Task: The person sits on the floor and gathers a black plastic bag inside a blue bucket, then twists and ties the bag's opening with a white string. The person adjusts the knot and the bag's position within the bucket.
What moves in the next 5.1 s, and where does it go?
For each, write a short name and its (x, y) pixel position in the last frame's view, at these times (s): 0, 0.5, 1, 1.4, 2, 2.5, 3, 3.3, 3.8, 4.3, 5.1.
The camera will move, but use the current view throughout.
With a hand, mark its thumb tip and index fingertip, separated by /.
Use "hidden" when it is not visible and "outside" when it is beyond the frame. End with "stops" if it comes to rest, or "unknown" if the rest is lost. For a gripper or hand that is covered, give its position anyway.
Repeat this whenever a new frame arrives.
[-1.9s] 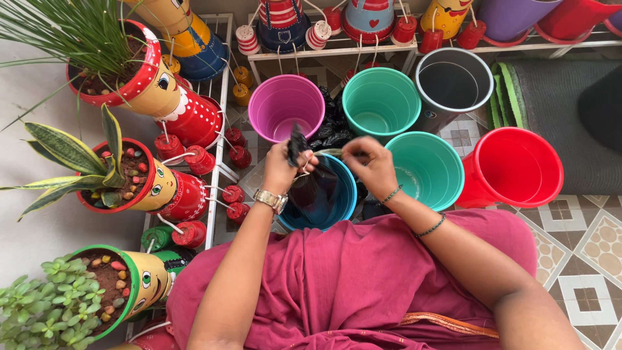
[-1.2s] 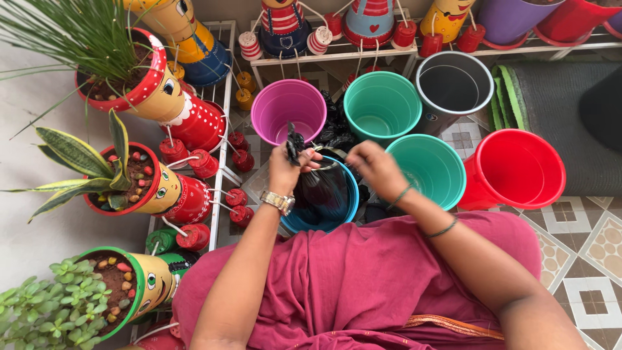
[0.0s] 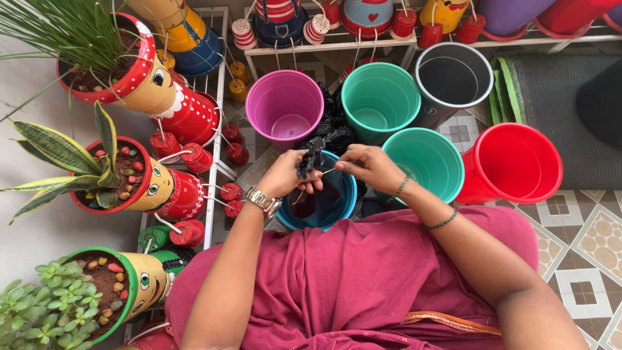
black plastic bag with gathered top: (310, 187) (318, 190) (338, 195) (333, 194) (339, 204) (329, 210) (335, 204) (325, 198) (332, 201) (315, 187) (310, 178)
white string: (328, 171) (344, 163) (344, 171) (350, 155) (340, 152) (321, 164) hidden hidden hidden (323, 160) (311, 168)
left hand: (322, 171)/(317, 171) (309, 177)/(322, 174) (322, 179)/(324, 184) (321, 170)/(327, 159) (334, 180)/(340, 168) (327, 197)/(325, 197) (354, 202)/(350, 199) (356, 207)/(351, 207) (340, 190)/(339, 189) (305, 162)/(310, 160) (314, 154)/(316, 156)
right hand: (339, 167)/(339, 167) (355, 157)/(357, 156) (356, 163)/(359, 162) (365, 149)/(367, 148) (341, 137)/(342, 137) (317, 145)/(322, 143) (305, 185)/(307, 181) (300, 174)/(293, 162) (300, 174)/(291, 164) (336, 153)/(333, 150) (311, 189)/(315, 174)

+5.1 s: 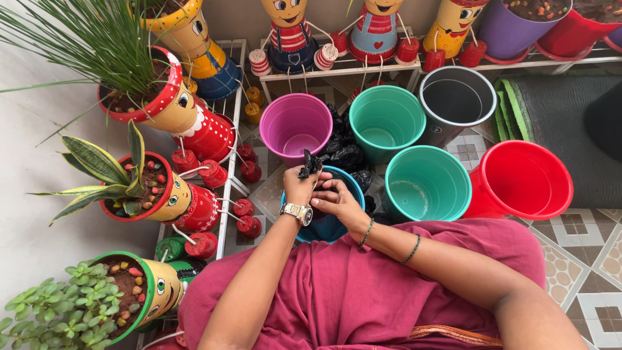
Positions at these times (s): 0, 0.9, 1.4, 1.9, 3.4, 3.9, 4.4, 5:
black plastic bag with gathered top: (316, 191) (316, 194) (315, 194) (318, 196) (343, 214) (342, 211) (335, 202) (331, 199)
white string: (317, 181) (333, 217) (326, 171) (332, 162) (336, 175) (344, 172) (347, 172) (350, 173)
left hand: (319, 168)/(322, 171) (307, 171)/(310, 170) (299, 173)/(306, 165) (304, 169)/(314, 165) (345, 197)/(342, 196) (337, 192)/(335, 193) (319, 185)/(325, 180) (313, 180)/(319, 170)
right hand: (316, 200)/(321, 186) (323, 185)/(319, 183) (335, 172)/(331, 172) (343, 156)/(340, 155) (337, 169)/(336, 166) (346, 157)/(345, 152) (350, 163)/(346, 159) (358, 168)/(353, 166)

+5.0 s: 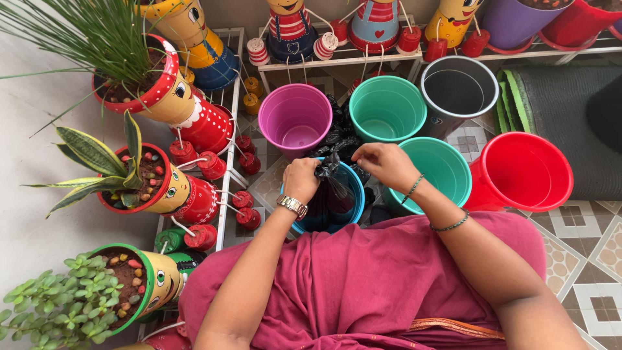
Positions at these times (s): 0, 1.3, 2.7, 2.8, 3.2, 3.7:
black plastic bag with gathered top: (332, 192) (315, 195) (320, 192) (320, 192) (321, 191) (329, 192)
white string: (352, 166) (322, 179) (328, 166) (329, 166) (332, 165) (338, 161)
right hand: (360, 161)/(355, 159) (322, 188)/(313, 187) (340, 165)/(339, 166) (340, 165)/(343, 165) (347, 157)/(347, 157) (344, 155)/(346, 156)

